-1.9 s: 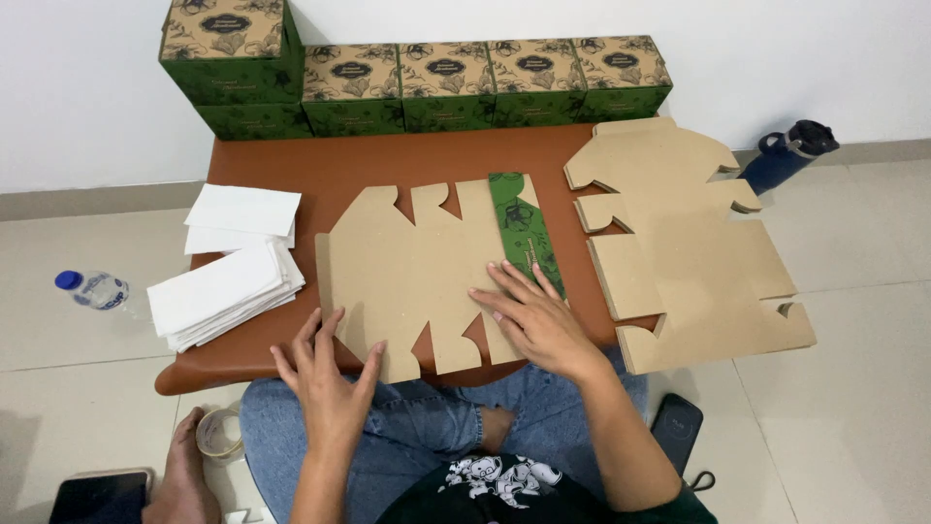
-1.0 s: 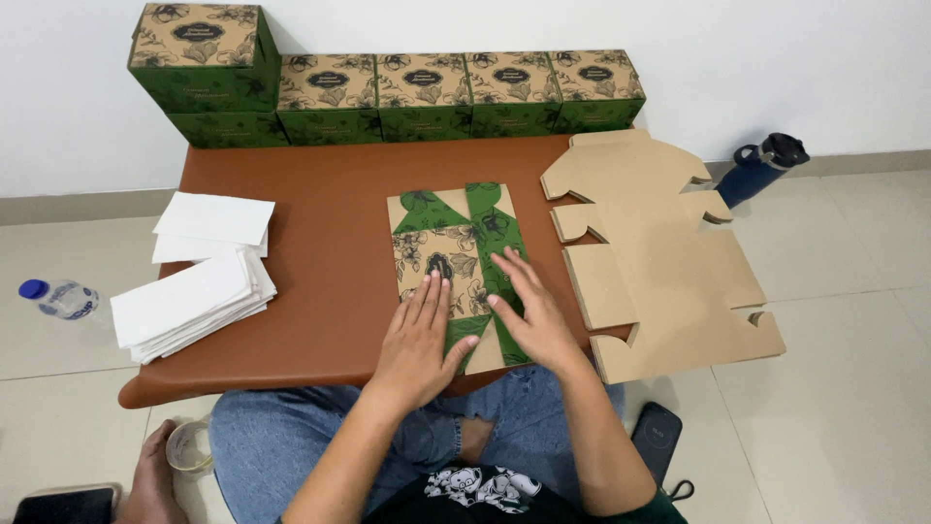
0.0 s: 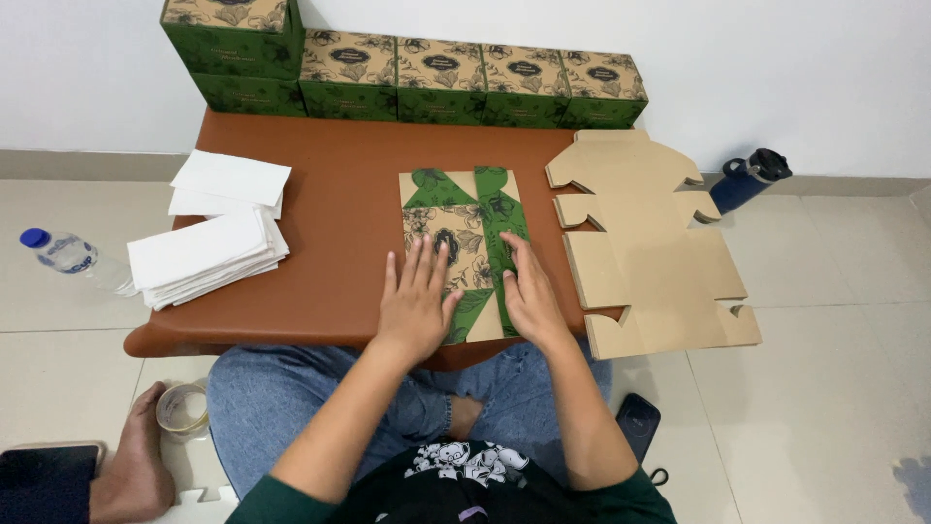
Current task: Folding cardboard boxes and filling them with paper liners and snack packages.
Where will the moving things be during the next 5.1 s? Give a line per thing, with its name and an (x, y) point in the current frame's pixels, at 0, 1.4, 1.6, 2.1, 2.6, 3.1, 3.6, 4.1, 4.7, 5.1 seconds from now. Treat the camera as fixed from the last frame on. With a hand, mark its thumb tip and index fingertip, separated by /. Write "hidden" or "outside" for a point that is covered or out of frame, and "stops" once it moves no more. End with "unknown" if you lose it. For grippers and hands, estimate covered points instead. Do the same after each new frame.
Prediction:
green and kraft cardboard box: (465, 253) (426, 258) (427, 257) (438, 244) (435, 245) (431, 236) (419, 224) (399, 221) (400, 227) (404, 227)
left hand: (460, 286)/(443, 248) (347, 304)/(309, 244) (349, 307)/(330, 250) (385, 236)/(352, 201) (380, 210)/(348, 186) (363, 183)/(344, 153) (375, 164)/(355, 130) (439, 336)/(448, 316) (456, 332)/(448, 319) (464, 336)/(464, 309)
right hand: (512, 275)/(503, 231) (504, 262)/(500, 243) (500, 262)/(496, 244) (488, 267)/(496, 247) (522, 281)/(483, 251) (548, 290)/(537, 284) (495, 334)/(487, 316) (466, 311)/(485, 271) (454, 354)/(452, 341) (518, 269)/(539, 234)

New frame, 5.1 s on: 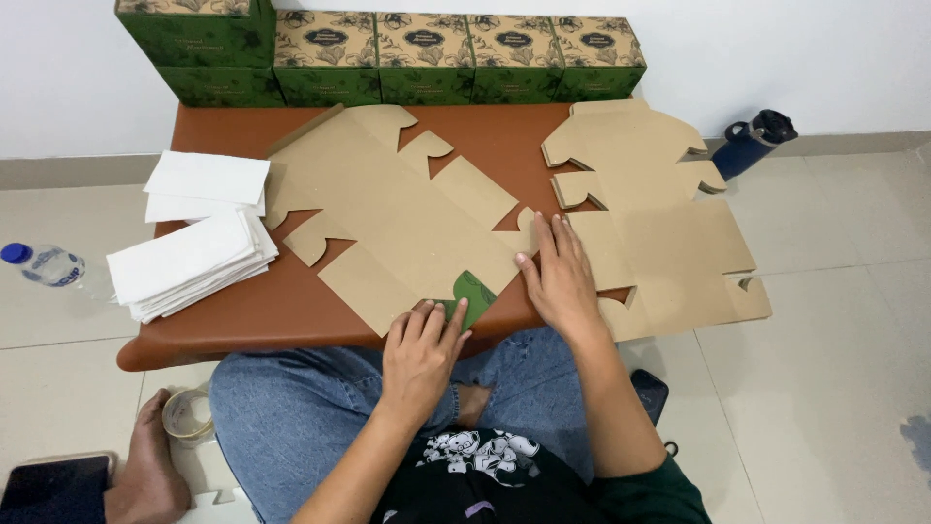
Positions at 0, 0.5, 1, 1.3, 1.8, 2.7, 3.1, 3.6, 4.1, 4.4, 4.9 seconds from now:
green and kraft cardboard box: (399, 218) (407, 222) (401, 220) (400, 219) (418, 223) (408, 230) stops
left hand: (468, 328)/(467, 300) (459, 355)/(449, 313) (466, 343)/(455, 304) (466, 348)/(459, 296) (479, 382)/(471, 316) (451, 356)/(468, 312) (447, 351)/(463, 313) (400, 357)/(328, 331) (408, 361)/(355, 337) (406, 372)/(345, 337) (390, 375)/(348, 328)
right hand: (520, 256)/(539, 217) (532, 295)/(548, 251) (507, 308)/(498, 281) (505, 302)/(492, 268) (508, 311)/(527, 281) (462, 271)/(464, 234) (443, 300)/(449, 247) (441, 337)/(445, 273) stops

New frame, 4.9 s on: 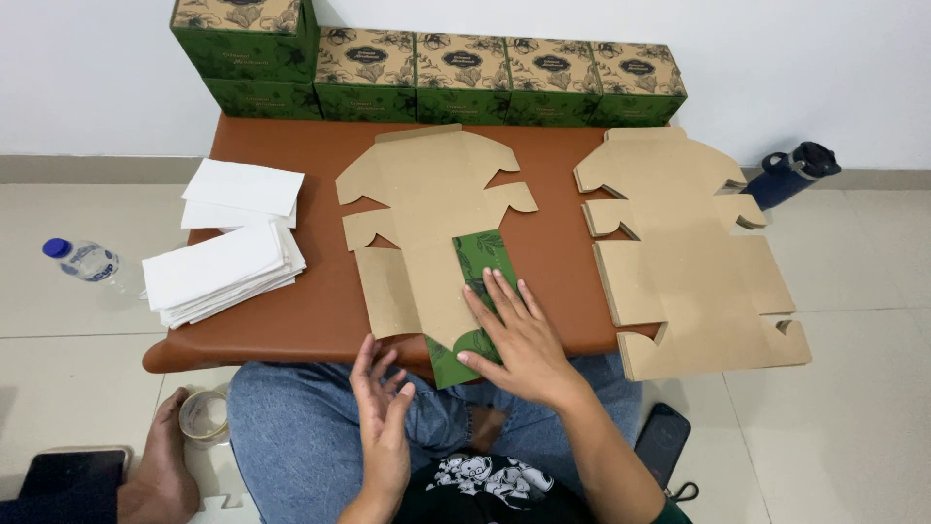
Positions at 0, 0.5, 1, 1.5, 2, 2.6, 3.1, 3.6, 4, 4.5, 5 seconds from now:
left hand: (408, 391)/(370, 341) (448, 352)/(429, 306) (444, 306)/(424, 266) (442, 293)/(399, 252) (445, 294)/(414, 234) (436, 251)/(407, 217) (443, 252)/(410, 215) (422, 230)/(400, 188) (447, 201)/(403, 174) (417, 196)/(384, 163) (456, 282)/(429, 245)
right hand: (461, 354)/(469, 287) (459, 357)/(459, 293) (458, 356)/(455, 300) (458, 356)/(455, 302) (458, 356)/(456, 301) (457, 358)/(455, 303) (458, 355)/(455, 302) (458, 355)/(454, 301) (455, 358)/(452, 302) (454, 366)/(449, 310) (470, 337)/(458, 301)

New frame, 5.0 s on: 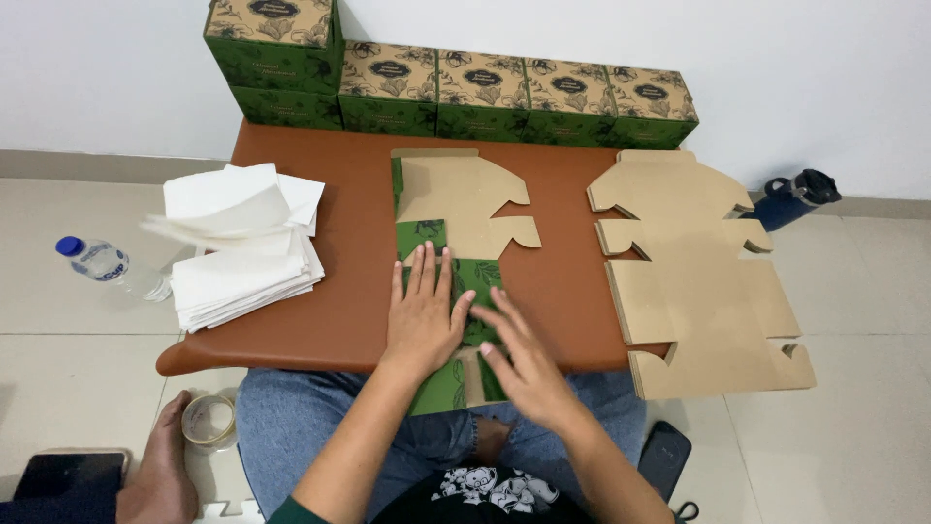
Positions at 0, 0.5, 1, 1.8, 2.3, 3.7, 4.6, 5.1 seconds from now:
green and kraft cardboard box: (452, 269) (449, 269) (449, 271) (448, 270) (445, 266) (469, 263) (466, 252) (466, 253)
left hand: (472, 292)/(445, 254) (472, 296)/(455, 254) (477, 297)/(456, 253) (474, 298)/(456, 256) (472, 297)/(455, 255) (483, 314)/(488, 288) (490, 288)/(494, 291) (494, 295)/(497, 302)
right hand: (487, 346)/(474, 310) (490, 268)/(492, 236) (485, 247)/(473, 221) (483, 237)/(467, 202) (437, 183)/(453, 162) (635, 299)/(631, 289) (540, 331)/(539, 325) (535, 331)/(538, 322)

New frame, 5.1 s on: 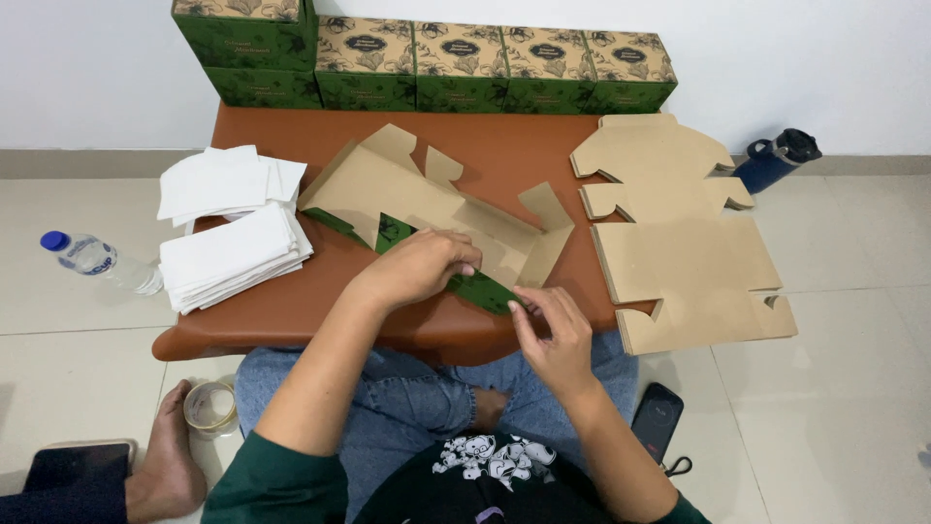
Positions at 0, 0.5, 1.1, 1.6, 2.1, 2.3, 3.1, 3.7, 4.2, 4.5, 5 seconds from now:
green and kraft cardboard box: (441, 226) (442, 223) (438, 221) (468, 231) (466, 226) (464, 226) (461, 227) (464, 225) (464, 216) stops
left hand: (472, 267)/(475, 274) (467, 266)/(472, 277) (490, 297)/(494, 300) (404, 289)/(417, 301) (458, 324)/(460, 290) (448, 321)/(442, 320) (448, 306)/(446, 306) (455, 293)/(453, 291) (456, 295)/(455, 293) (457, 295)/(454, 293) (464, 298)/(462, 294)
right hand: (512, 300)/(514, 290) (503, 301)/(500, 294) (577, 267)/(550, 232) (566, 324)/(545, 327) (486, 277)/(466, 259) (472, 281)/(469, 277) (472, 281)/(476, 291) (556, 241)/(536, 243) (505, 259)/(495, 263) (497, 265)/(487, 270) (499, 265)/(496, 270)

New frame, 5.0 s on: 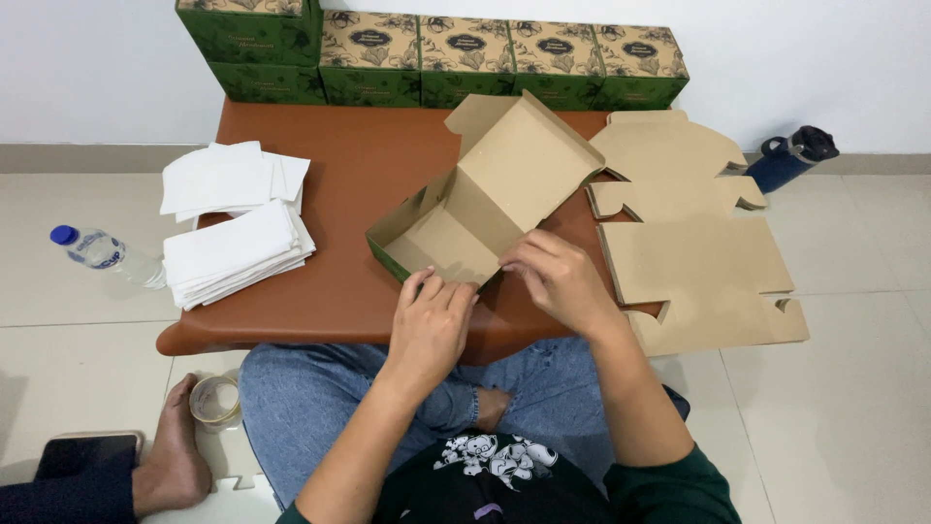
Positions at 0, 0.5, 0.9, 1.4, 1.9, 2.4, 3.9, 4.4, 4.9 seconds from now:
left hand: (475, 294)/(473, 290) (500, 310)/(487, 284) (410, 258)/(448, 235) (406, 222)/(408, 222) (425, 245)/(429, 244) (430, 251)/(433, 249) (433, 281)/(448, 252) (437, 278)/(439, 271) (277, 260)/(255, 230)
right hand: (511, 262)/(508, 267) (514, 270)/(503, 277) (511, 281)/(500, 258) (486, 294)/(482, 293) (486, 290)/(482, 289) (480, 288)/(475, 285) (517, 298)/(507, 267) (530, 277)/(520, 268) (371, 316)/(360, 286)

